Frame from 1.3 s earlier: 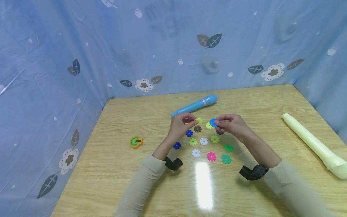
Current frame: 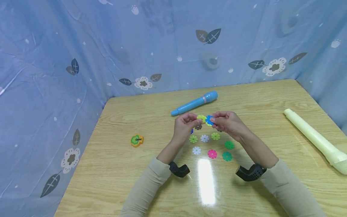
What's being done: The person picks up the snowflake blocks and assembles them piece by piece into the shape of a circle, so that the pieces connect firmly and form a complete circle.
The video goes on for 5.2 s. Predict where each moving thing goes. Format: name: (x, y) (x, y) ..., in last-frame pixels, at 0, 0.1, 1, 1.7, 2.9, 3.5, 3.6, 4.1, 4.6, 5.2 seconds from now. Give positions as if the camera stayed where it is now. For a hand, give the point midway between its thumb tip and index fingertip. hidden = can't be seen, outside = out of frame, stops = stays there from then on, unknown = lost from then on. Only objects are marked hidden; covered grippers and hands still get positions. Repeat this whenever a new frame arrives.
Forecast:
yellow snowflake block: (202, 119) (202, 119) (203, 120) (197, 127) (194, 130) (196, 129) stops
light blue snowflake block: (210, 120) (210, 121) (210, 120) (203, 125) (199, 126) (202, 125) (203, 125) (201, 123) stops
brown snowflake block: (221, 130) (221, 130) hidden hidden (221, 123) (208, 122) (207, 122) (207, 122) (204, 122) (203, 120)
left hand: (201, 119) (201, 119) (203, 121) (201, 121) (196, 127) (199, 125) (200, 125) (199, 123) stops
right hand: (213, 119) (214, 119) (211, 119) (205, 123) (222, 124) (210, 122) (210, 122) (209, 122) (206, 122) (205, 121)

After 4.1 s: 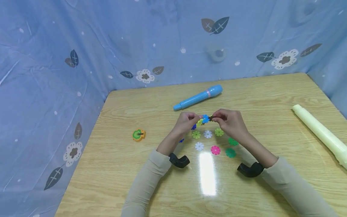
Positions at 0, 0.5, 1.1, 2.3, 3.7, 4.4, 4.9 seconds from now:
yellow snowflake block: (200, 123) (198, 124) (200, 123) (192, 132) (195, 132) (193, 137) (193, 138)
light blue snowflake block: (205, 119) (202, 119) (203, 119) (196, 126) (199, 127) (193, 131) (193, 132)
brown snowflake block: (211, 118) (208, 118) (207, 117) (202, 121) (203, 120) (198, 126) (197, 127)
yellow snowflake block: (213, 119) (213, 119) (213, 119) (215, 119) (208, 119) (203, 121) (202, 124)
right hand: (214, 119) (211, 119) (210, 117) (217, 119) (210, 117) (217, 124) (222, 131)

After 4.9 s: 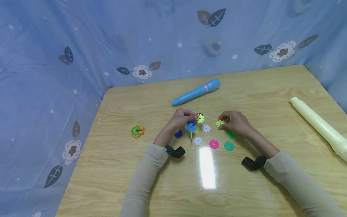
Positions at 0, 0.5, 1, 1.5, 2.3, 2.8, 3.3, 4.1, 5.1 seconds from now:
yellow snowflake block: (191, 134) (194, 134) (196, 133) (194, 134) (193, 137) (195, 137) (196, 138) (197, 138) (198, 150)
light blue snowflake block: (191, 127) (194, 127) (195, 127) (192, 128) (192, 132) (193, 132) (195, 133) (196, 132) (193, 144)
brown snowflake block: (196, 122) (198, 122) (199, 121) (196, 122) (195, 127) (195, 127) (197, 127) hidden (192, 138)
yellow snowflake block: (200, 119) (202, 118) (204, 116) (201, 118) (199, 122) (200, 123) (201, 123) (202, 123) (192, 130)
yellow snowflake block: (220, 124) (209, 116) (209, 115) (204, 115) (204, 117) (204, 117) (206, 118) (207, 116) (197, 125)
green snowflake block: (232, 134) (232, 134) (232, 134) (232, 134) (232, 134) (233, 125) (214, 117) (212, 116) (201, 121)
left hand: (199, 117) (201, 116) (201, 116) (202, 113) (202, 119) (203, 119) (205, 119) (206, 118) (199, 119)
right hand: (220, 125) (212, 117) (210, 116) (207, 115) (233, 130) (234, 126) (215, 114) (214, 113) (203, 116)

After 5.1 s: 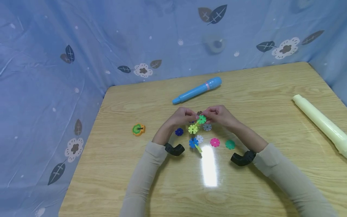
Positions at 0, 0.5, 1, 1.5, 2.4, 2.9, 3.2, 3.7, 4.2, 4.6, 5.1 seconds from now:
yellow snowflake block: (198, 149) (192, 147) (196, 145) (198, 145) (192, 149) (189, 146) (191, 145) (194, 147) (194, 154) (196, 153) (198, 147)
light blue snowflake block: (194, 143) (188, 142) (191, 140) (193, 140) (186, 145) (184, 143) (186, 143) (189, 144) (188, 152) (189, 152) (192, 148)
brown snowflake block: (192, 136) (187, 135) (190, 134) (192, 133) (184, 139) (182, 137) (183, 137) (185, 138) (183, 146) (184, 148) (186, 145)
yellow snowflake block: (193, 129) (187, 128) (189, 127) (191, 127) (184, 132) (181, 131) (182, 130) (183, 132) (180, 140) stops
yellow snowflake block: (197, 124) (192, 123) (193, 122) (195, 120) (186, 127) (183, 125) (184, 125) (185, 126) (181, 134) stops
green snowflake block: (202, 120) (196, 119) (197, 117) (199, 116) (189, 124) (185, 122) (186, 122) (187, 122) (182, 128) (178, 131) (177, 129)
white snowflake block: (207, 127) (207, 127) (205, 116) (205, 114) (195, 118) (191, 117) (191, 117) (192, 116) (186, 123) (182, 125) (180, 123)
brown snowflake block: (200, 113) (200, 113) (200, 113) (200, 113) (200, 113) (200, 114) (203, 114) (198, 114) (190, 119) (185, 121) (183, 118)
left hand: (199, 118) (193, 118) (195, 117) (196, 116) (195, 119) (190, 118) (191, 117) (193, 117) (188, 118) (185, 119) (181, 118)
right hand: (204, 115) (207, 127) (209, 115) (206, 115) (201, 111) (202, 114) (205, 113) (201, 112) (194, 118) (193, 114) (193, 120)

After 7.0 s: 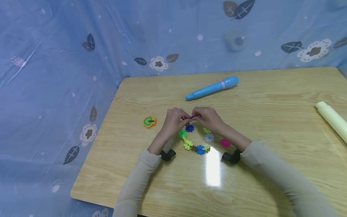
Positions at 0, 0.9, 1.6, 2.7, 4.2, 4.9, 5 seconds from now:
yellow snowflake block: (207, 148) (203, 148) (207, 152) (219, 146) (229, 139) (223, 143) (225, 145)
light blue snowflake block: (201, 149) (197, 150) (201, 152) (215, 152) (226, 143) (219, 149) (221, 151)
brown snowflake block: (194, 148) (191, 148) (195, 150) (208, 153) (221, 146) (213, 152) (215, 154)
yellow snowflake block: (188, 145) (185, 145) (189, 145) (201, 152) (214, 147) (206, 152) (207, 154)
yellow snowflake block: (185, 139) (182, 140) (187, 139) (196, 149) (208, 145) (200, 149) (202, 151)
green snowflake block: (183, 134) (179, 134) (187, 133) (191, 145) (202, 142) (194, 145) (196, 147)
white snowflake block: hidden (180, 128) hidden (189, 138) (198, 135) (192, 138) (193, 140)
brown snowflake block: (187, 120) (184, 123) (192, 123) (188, 132) (196, 129) (191, 132) (192, 134)
dark blue snowflake block: (193, 118) (188, 118) (197, 118) (191, 126) (198, 123) (193, 128) (194, 129)
dark blue snowflake block: (190, 128) (200, 120) (202, 117) (195, 121) (200, 117) (196, 124) (197, 125)
yellow snowflake block: (207, 130) (207, 130) (207, 130) (207, 130) (205, 114) (200, 119) (202, 119)
left hand: (192, 120) (188, 120) (198, 120) (193, 120) (198, 118) (203, 120) (203, 122)
right hand: (193, 118) (200, 120) (204, 115) (208, 127) (209, 113) (203, 119) (205, 120)

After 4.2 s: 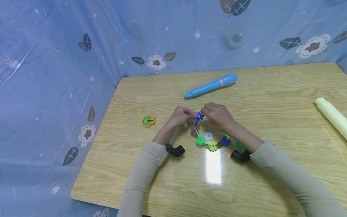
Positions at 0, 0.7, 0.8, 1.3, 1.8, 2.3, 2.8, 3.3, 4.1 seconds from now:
yellow snowflake block: (228, 137) (221, 141) (224, 143) (217, 149) (222, 145) (229, 140) (225, 140) (233, 133) (230, 146)
light blue snowflake block: (225, 141) (218, 148) (220, 150) (213, 154) (218, 151) (226, 146) (222, 147) (233, 141) (227, 153)
brown snowflake block: (220, 144) (212, 150) (214, 152) (205, 155) (211, 154) (219, 150) (215, 150) (228, 145) (221, 157)
yellow snowflake block: (213, 146) (205, 151) (207, 153) (198, 154) (204, 154) (212, 151) (209, 151) (223, 149) (214, 159)
yellow snowflake block: (207, 143) (199, 148) (201, 150) (193, 150) (198, 150) (206, 148) (202, 148) (216, 149) (207, 158)
green snowflake block: (201, 140) (193, 144) (195, 145) (188, 146) (192, 147) (199, 145) (196, 145) (209, 148) (201, 154)
white snowflake block: (197, 134) (190, 137) (192, 139) (186, 138) (190, 139) (196, 139) (193, 137) (203, 143) (197, 148)
brown snowflake block: (195, 128) (189, 131) (191, 133) (186, 132) (189, 134) (194, 133) (192, 132) (199, 139) (194, 142)
dark blue snowflake block: (196, 122) (192, 126) (193, 128) (189, 128) (190, 129) (195, 127) (195, 127) (199, 131) (195, 135)
dark blue snowflake block: (199, 116) (195, 123) (196, 124) (193, 124) (194, 125) (198, 123) (198, 123) (199, 125) (197, 129)
yellow snowflake block: (203, 113) (199, 117) (200, 118) (199, 120) (200, 119) (203, 117) (203, 118) (203, 121) (203, 125)
white snowflake block: (209, 136) (209, 136) (209, 136) (209, 136) (212, 129) (211, 116) (208, 116) (208, 117) (208, 122)
left hand: (197, 117) (202, 119) (202, 121) (198, 122) (199, 121) (202, 120) (203, 119) (206, 114) (208, 121)
right hand: (207, 112) (202, 118) (204, 118) (210, 133) (212, 130) (214, 114) (211, 116) (211, 114) (225, 138)

